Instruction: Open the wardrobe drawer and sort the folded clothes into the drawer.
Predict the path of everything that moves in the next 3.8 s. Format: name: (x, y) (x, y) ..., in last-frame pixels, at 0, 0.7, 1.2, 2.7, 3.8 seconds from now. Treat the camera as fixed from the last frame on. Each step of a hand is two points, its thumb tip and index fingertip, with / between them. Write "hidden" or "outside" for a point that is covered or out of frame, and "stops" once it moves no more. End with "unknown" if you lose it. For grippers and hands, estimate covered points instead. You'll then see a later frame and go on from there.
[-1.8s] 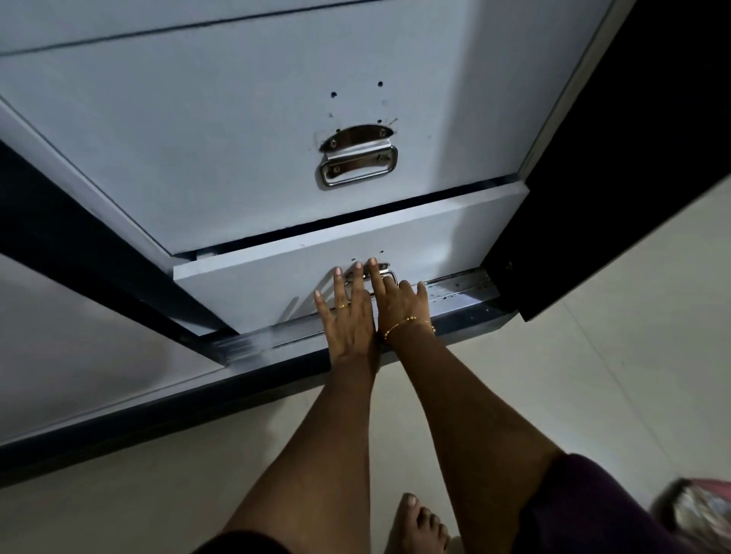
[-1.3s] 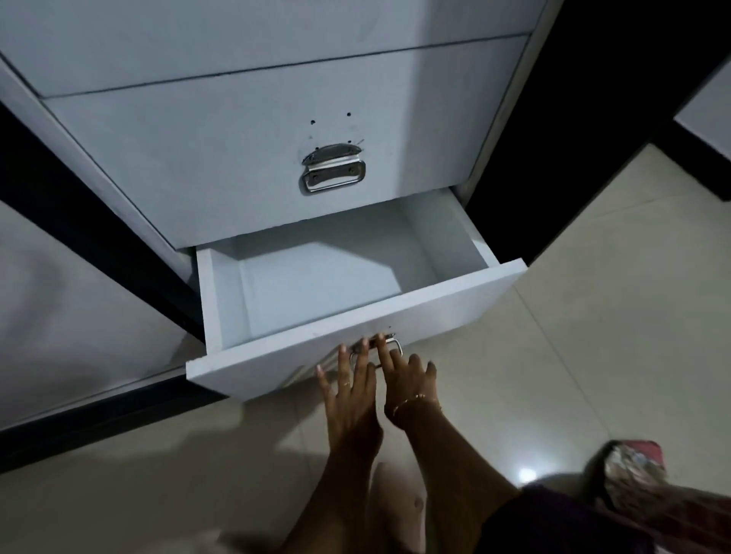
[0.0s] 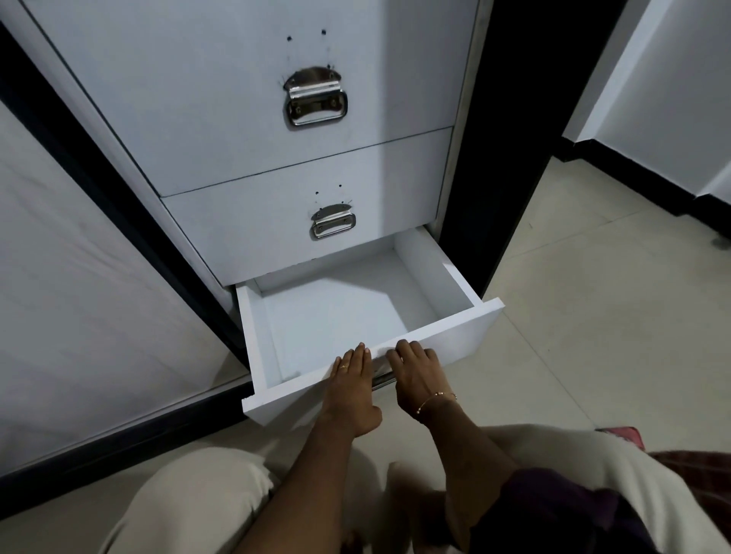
white wardrobe drawer with metal handle: (371, 356) (393, 360) stops
left hand: (375, 398)/(366, 339) (388, 360)/(380, 305) outside unknown
right hand: (407, 410)/(396, 379) (411, 350)/(399, 295) outside unknown

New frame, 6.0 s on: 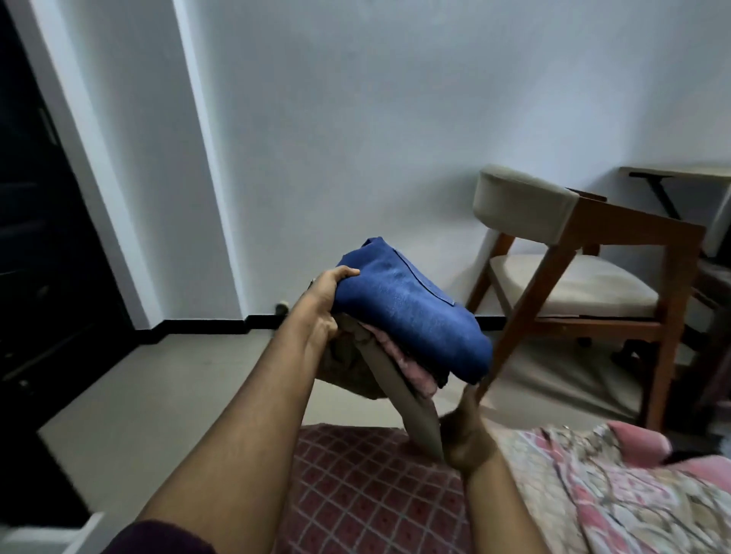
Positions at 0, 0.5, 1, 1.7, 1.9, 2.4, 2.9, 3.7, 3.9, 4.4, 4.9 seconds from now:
white wardrobe drawer with metal handle: (51, 541) (51, 541) (51, 541) (51, 541) (51, 541) (51, 541) (51, 541) outside outside outside outside
stack of folded clothes with blue jeans on top: (405, 326) (170, 342) outside outside outside outside outside outside outside hidden hidden
left hand: (365, 272)/(368, 285) (84, 315)/(94, 328) outside outside outside outside outside outside outside outside outside

